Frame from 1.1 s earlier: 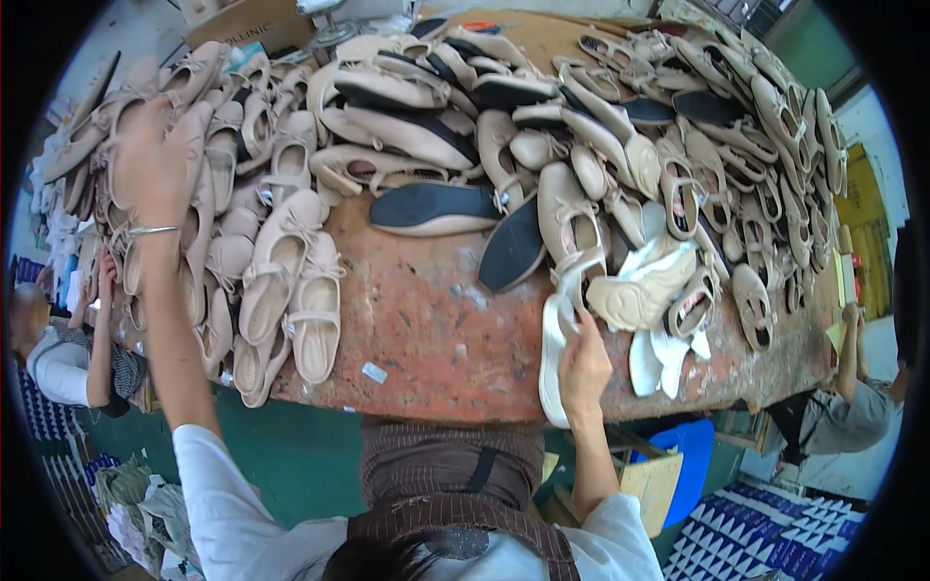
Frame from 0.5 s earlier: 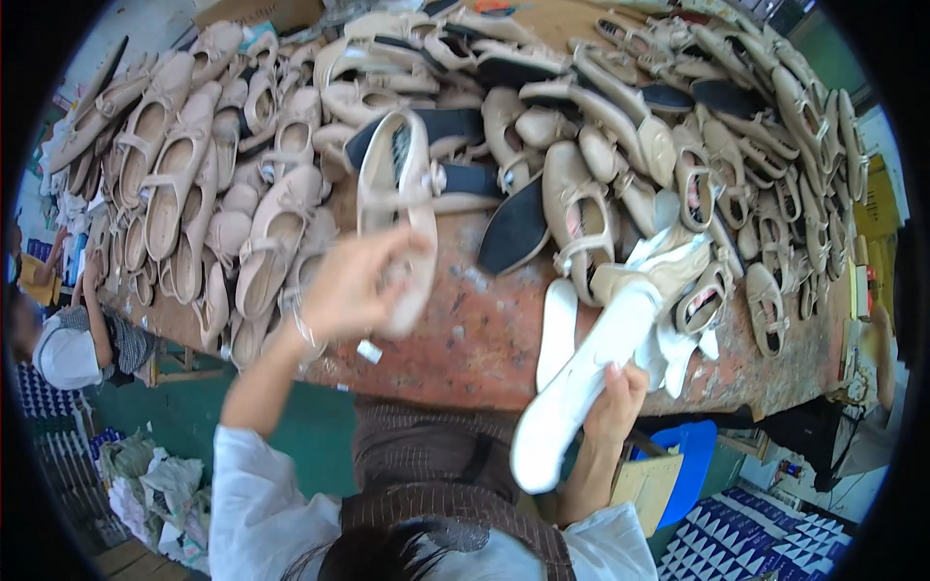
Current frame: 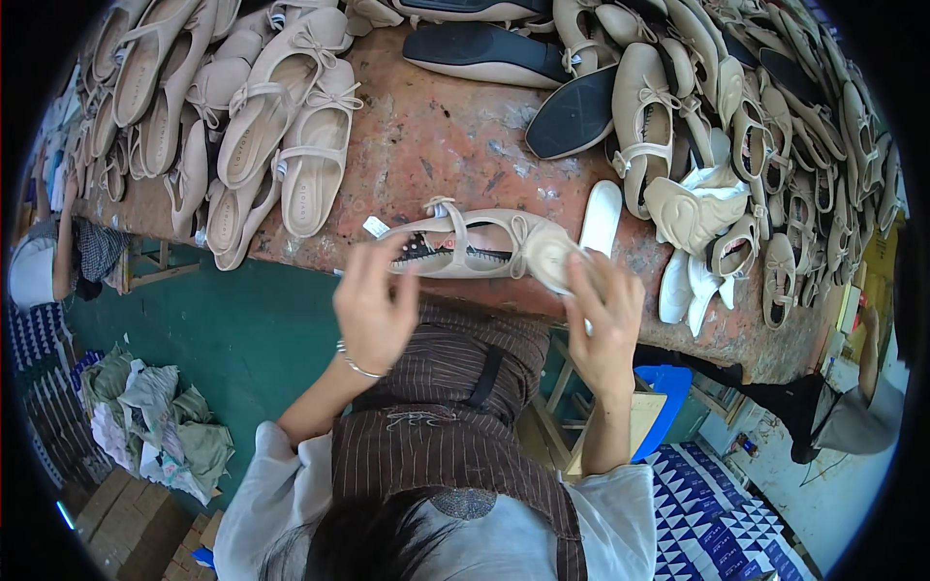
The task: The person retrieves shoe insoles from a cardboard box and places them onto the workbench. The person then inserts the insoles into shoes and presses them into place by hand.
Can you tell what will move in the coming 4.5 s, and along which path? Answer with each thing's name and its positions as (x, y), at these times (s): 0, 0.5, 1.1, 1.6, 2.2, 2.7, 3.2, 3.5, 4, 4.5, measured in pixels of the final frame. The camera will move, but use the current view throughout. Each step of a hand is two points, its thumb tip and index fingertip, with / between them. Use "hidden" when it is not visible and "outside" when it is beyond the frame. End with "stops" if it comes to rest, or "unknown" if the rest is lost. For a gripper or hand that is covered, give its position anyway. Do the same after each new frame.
beige ballet flat with strap and bow: (468, 244) (459, 235) (461, 236) (466, 231) (469, 197) (469, 194) (469, 191) (449, 184) hidden hidden
white and beige insole: (557, 259) (497, 249) (476, 245) (479, 236) (462, 239) (458, 219) (454, 200) (452, 186) hidden hidden
white insole: (599, 229) (599, 229) (599, 229) (599, 229) (599, 229) (599, 229) (599, 229) (599, 229) (576, 274) (620, 275)
beige ballet flat with black sole: (503, 47) (503, 47) (503, 47) (503, 47) (503, 47) (503, 47) (503, 47) (503, 47) (503, 47) (473, 236)
left hand: (418, 268)/(411, 236) (418, 241)/(391, 205) (409, 221)/(401, 214) (393, 211)/(390, 213) (464, 315)/(464, 276) (462, 304)/(464, 268) (462, 297)/(463, 263) (439, 260)/(430, 248) outside (507, 290)/(518, 258)
right hand: (569, 296)/(578, 258) (478, 259)/(469, 247) (441, 248)/(429, 231) (483, 263)/(467, 244) (464, 268)/(466, 241) (471, 210)/(483, 169) (470, 200)/(477, 180) (503, 227)/(492, 207) (570, 268)/(587, 256) (667, 256)/(622, 212)

